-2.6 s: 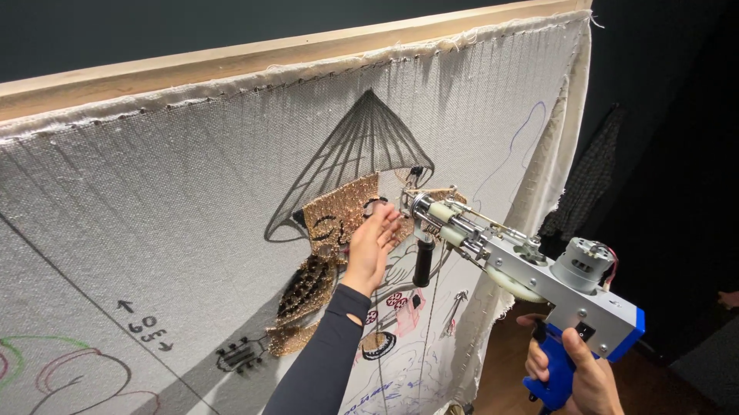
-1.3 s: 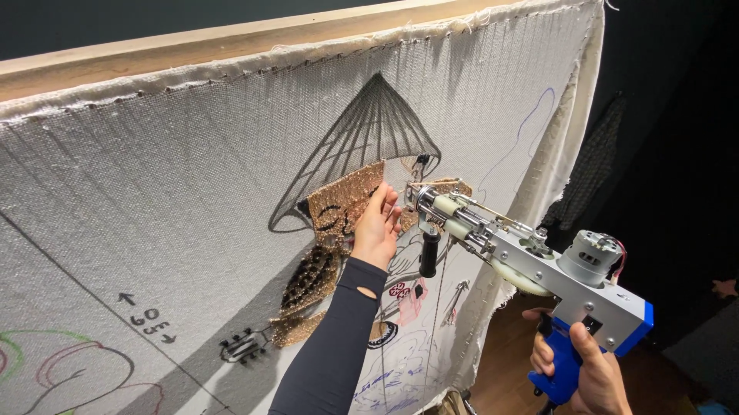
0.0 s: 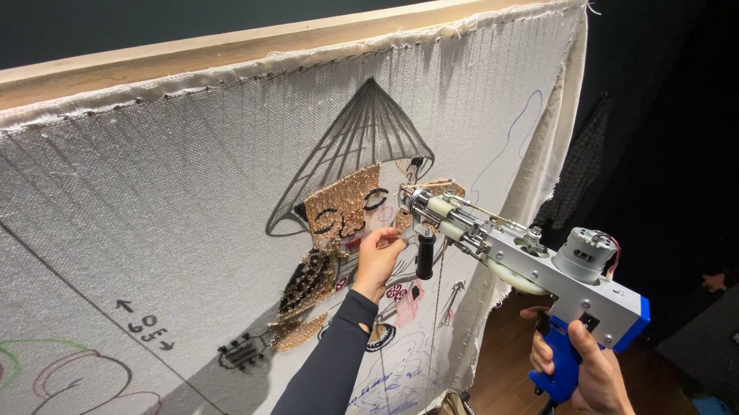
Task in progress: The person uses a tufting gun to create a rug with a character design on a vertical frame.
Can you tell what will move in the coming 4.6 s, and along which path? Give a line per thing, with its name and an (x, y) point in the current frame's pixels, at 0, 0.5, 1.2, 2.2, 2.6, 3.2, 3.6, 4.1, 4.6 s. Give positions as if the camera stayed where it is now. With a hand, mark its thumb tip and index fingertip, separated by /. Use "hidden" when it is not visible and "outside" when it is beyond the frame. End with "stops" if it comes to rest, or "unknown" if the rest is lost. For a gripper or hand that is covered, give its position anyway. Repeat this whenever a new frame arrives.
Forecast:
silver and blue tufting gun: (543, 272) (545, 275) (547, 275) (519, 263) (510, 258) (488, 251) (492, 248) (498, 243) (511, 245)
left hand: (405, 241)/(401, 232) (391, 208)/(399, 216) (410, 296)/(408, 255) (436, 251)/(434, 253) (436, 245)/(431, 245) (419, 230)/(412, 228) (421, 227)/(417, 223) (420, 216)/(417, 214) (433, 221)/(427, 215)
right hand: (572, 318)/(530, 316) (578, 321)/(531, 319) (579, 321)/(534, 319) (544, 309)/(509, 311) (532, 301)/(504, 304) (500, 292)/(487, 298) (502, 291)/(490, 300) (512, 286)/(493, 294) (529, 291)/(498, 291)

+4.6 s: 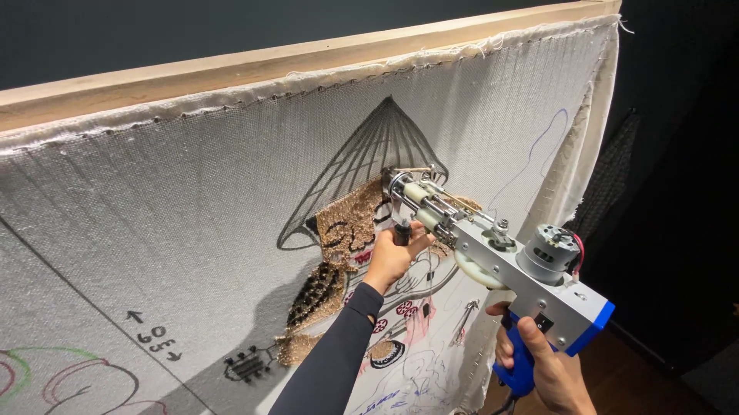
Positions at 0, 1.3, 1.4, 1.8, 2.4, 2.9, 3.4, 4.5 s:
silver and blue tufting gun: (508, 266) (521, 281) (522, 281) (491, 272) (477, 272) (489, 265) (497, 260) (530, 293)
left hand: (431, 238)/(426, 232) (442, 263)/(435, 269) (443, 263)/(435, 268) (426, 251)/(424, 254) (416, 244)/(415, 249) (418, 238)/(415, 243) (425, 232)/(417, 235) (445, 271)/(439, 268)
right hand: (522, 316)/(493, 314) (548, 328)/(508, 329) (549, 328)/(509, 327) (508, 319)/(486, 319) (490, 323)/(478, 328) (501, 317)/(485, 324) (512, 310)/(485, 310) (556, 345)/(522, 336)

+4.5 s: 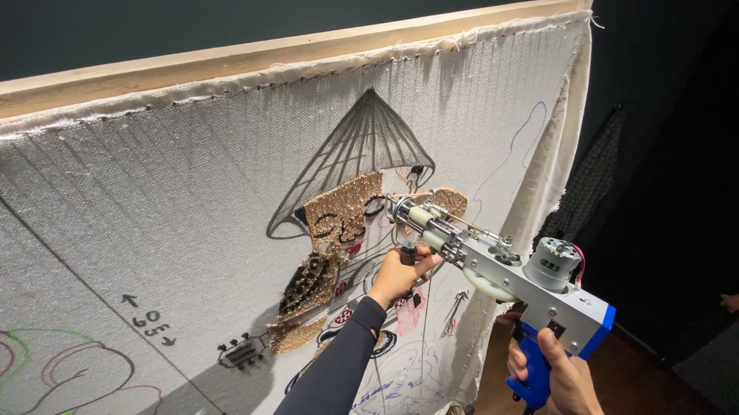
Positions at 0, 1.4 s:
silver and blue tufting gun: (520, 280) (482, 254)
left hand: (437, 260)/(432, 258) (413, 234)/(414, 235)
right hand: (543, 328)/(511, 322) (498, 299)/(476, 311)

